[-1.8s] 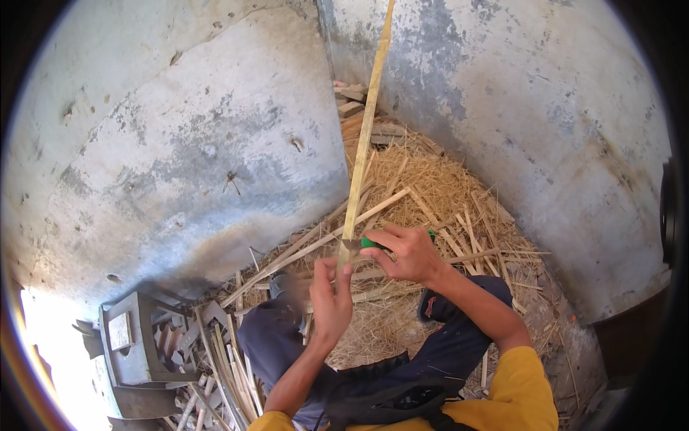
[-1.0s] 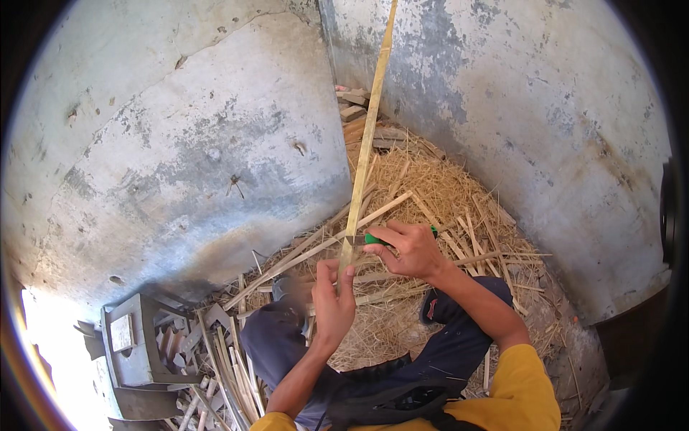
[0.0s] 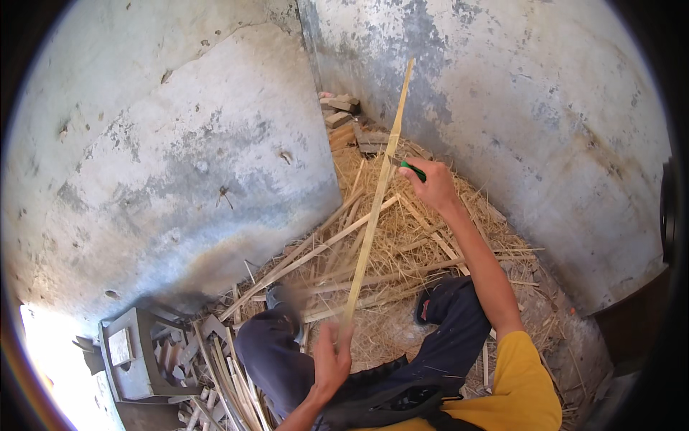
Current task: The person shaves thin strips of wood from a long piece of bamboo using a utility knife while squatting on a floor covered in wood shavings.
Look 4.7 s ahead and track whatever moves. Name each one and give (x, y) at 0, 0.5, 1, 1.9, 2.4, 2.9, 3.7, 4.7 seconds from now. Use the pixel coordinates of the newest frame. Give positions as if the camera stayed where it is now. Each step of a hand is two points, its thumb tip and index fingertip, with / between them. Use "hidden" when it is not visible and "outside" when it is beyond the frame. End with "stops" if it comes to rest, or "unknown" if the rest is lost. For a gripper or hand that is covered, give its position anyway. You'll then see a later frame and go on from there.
long bamboo strip: (381, 192) (373, 191) (369, 193) (380, 183) (384, 164) (364, 173) (368, 177) (369, 177)
green utility knife: (413, 170) (404, 165) (399, 169) (414, 160) (404, 188) (390, 216) (384, 220) (378, 225)
left hand: (350, 330)/(343, 328) (345, 337)/(337, 336) (344, 341)/(334, 339) (341, 335)/(333, 329) (345, 269)/(335, 243) (353, 259)/(360, 269) (345, 255)/(346, 279) (339, 251)/(347, 283)
right hand: (402, 168)/(405, 161) (393, 166)/(396, 159) (387, 166)/(392, 161) (399, 157)/(401, 159) (389, 189)/(393, 187) (374, 218)/(372, 207) (377, 231)/(380, 212) (376, 228)/(377, 229)

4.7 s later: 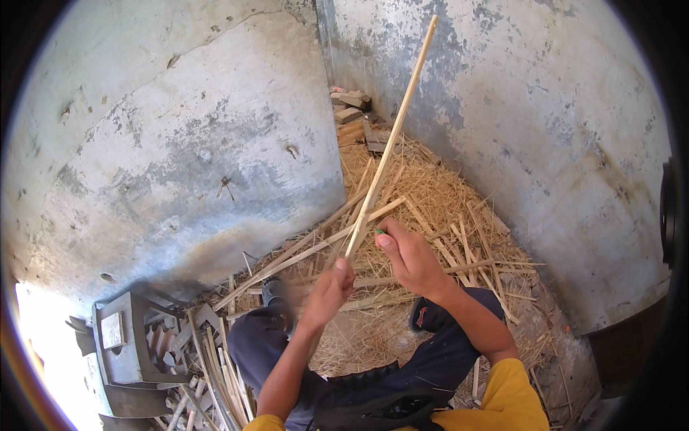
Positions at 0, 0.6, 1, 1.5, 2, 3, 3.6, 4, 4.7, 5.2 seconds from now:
long bamboo strip: (377, 181) (378, 180) (385, 177) (377, 180) (369, 184) (372, 182) (359, 183) (371, 183) (379, 180) (380, 175)
green utility knife: (382, 233) (384, 230) (385, 228) (377, 227) (366, 223) (375, 227) (363, 224) (369, 225) (372, 232) (375, 229)
left hand: (340, 256)/(345, 288) (341, 264)/(337, 265) (344, 264)/(336, 260) (345, 268)/(340, 266) (345, 266)/(342, 267) (339, 263)/(340, 259) (340, 264)/(340, 267) (339, 260)/(342, 278) (339, 260)/(343, 286) (339, 260)/(342, 286)
right hand: (380, 236)/(380, 236) (380, 234)/(382, 231) (380, 232)/(384, 229) (371, 232)/(381, 226) (363, 228)/(375, 224) (366, 230)/(371, 220) (355, 226)/(358, 216) (364, 229)/(363, 230) (369, 238)/(373, 228) (368, 236)/(373, 228)

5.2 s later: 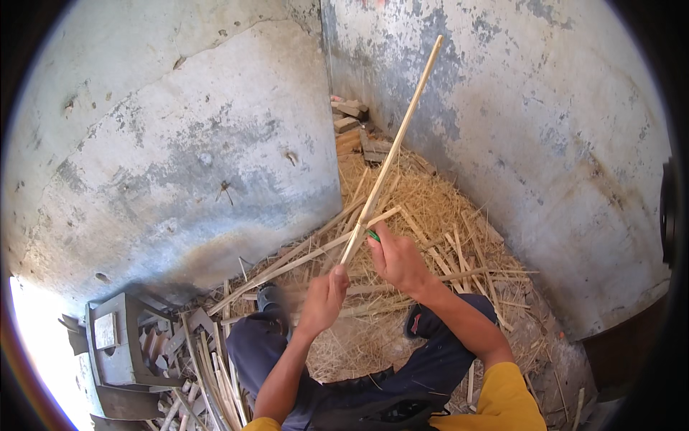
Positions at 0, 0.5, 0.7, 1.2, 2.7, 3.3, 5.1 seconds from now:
long bamboo strip: (379, 183) (370, 185) (367, 186) (367, 189) (385, 204) (384, 204) (380, 204)
green utility knife: (374, 235) (369, 234) (368, 231) (368, 230) (403, 229) (399, 231) (397, 232)
left hand: (338, 265)/(340, 291) (339, 266)/(341, 289) (342, 266)/(345, 286) (343, 264)/(344, 276) (369, 275)/(369, 274) (352, 259)/(353, 261) (349, 271)/(362, 255)
right hand: (367, 241)/(372, 234) (363, 239)/(369, 230) (364, 235)/(369, 226) (364, 234)/(372, 228) (383, 222)/(374, 231) stops

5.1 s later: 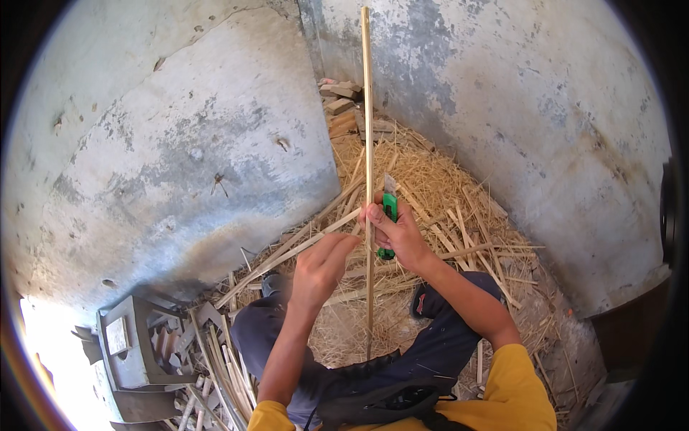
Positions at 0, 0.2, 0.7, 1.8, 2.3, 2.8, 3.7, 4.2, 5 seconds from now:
long bamboo strip: (369, 183) (366, 184) (373, 183) (382, 180) (399, 177) (360, 170) (357, 173) (369, 176) (388, 198)
green utility knife: (390, 211) (386, 214) (392, 211) (397, 210) (406, 203) (404, 202) (394, 203) (375, 211) (389, 225)
left hand: (343, 255)/(354, 237) (348, 248)/(355, 242) (355, 245)/(351, 241) (353, 250)/(346, 232) (371, 268)/(375, 254) (344, 240)/(344, 237) (340, 244)/(345, 247) (337, 247)/(335, 245) (346, 259)/(342, 265)
right hand: (370, 204)/(364, 219) (366, 208)/(362, 222) (369, 202)/(365, 213) (373, 203)/(369, 210) (391, 194)/(379, 200) (380, 200)/(375, 187) (388, 206)/(380, 202) (379, 215)/(375, 205) (399, 229)/(392, 222)

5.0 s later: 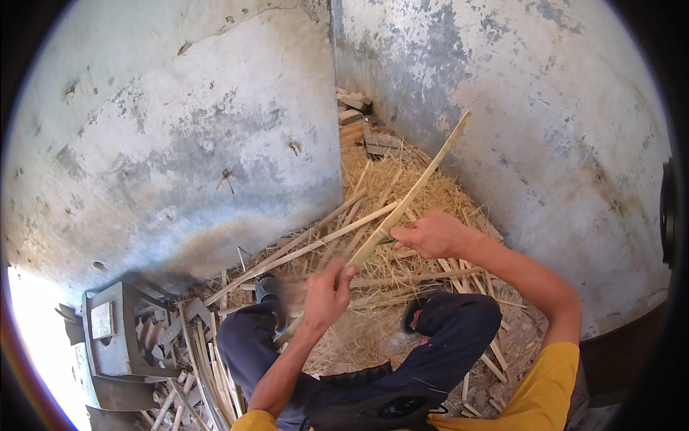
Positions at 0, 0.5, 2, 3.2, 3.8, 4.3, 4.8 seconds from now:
long bamboo strip: (398, 212) (325, 168) (375, 194) (369, 194) (370, 194) (394, 197) (372, 192)
green utility knife: (396, 239) (412, 230) (376, 234) (365, 229) (379, 225) (403, 228) (395, 239)
left hand: (352, 268)/(347, 273) (301, 239)/(303, 252) (342, 255)/(342, 272) (347, 253)/(340, 259) (341, 252)/(341, 263) (347, 258)/(361, 281) (352, 255)/(353, 247)
right hand: (405, 244)/(400, 236) (410, 233)/(416, 233) (374, 239)/(381, 238) (363, 234)/(376, 230) (373, 232)/(373, 226) (385, 226)/(381, 223) (369, 240)/(371, 234)

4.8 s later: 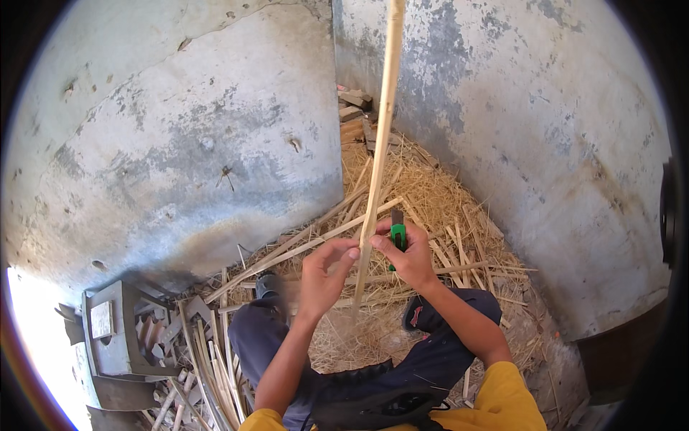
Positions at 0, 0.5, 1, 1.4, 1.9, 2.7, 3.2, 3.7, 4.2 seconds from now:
long bamboo strip: (375, 189) (370, 187) (378, 192) (384, 193) (386, 196) (393, 191) (408, 189) (381, 180) (391, 187)
green utility knife: (398, 236) (395, 238) (397, 237) (402, 236) (402, 236) (409, 231) (430, 211) (404, 217) (395, 217)
left hand: (355, 252)/(356, 244) (353, 252)/(350, 247) (351, 250)/(348, 246) (341, 247)/(342, 240) (356, 254)/(351, 241) (350, 249)/(353, 239) (357, 257)/(374, 262) (345, 251)/(362, 256) (345, 253)/(352, 252)
right hand: (372, 237)/(374, 231) (368, 240)/(370, 233) (370, 239)/(373, 233) (375, 236)/(378, 231) (375, 236)/(378, 232) (384, 230)/(384, 226) (414, 206)/(408, 200) (402, 221)/(392, 217) (392, 222)/(392, 214)

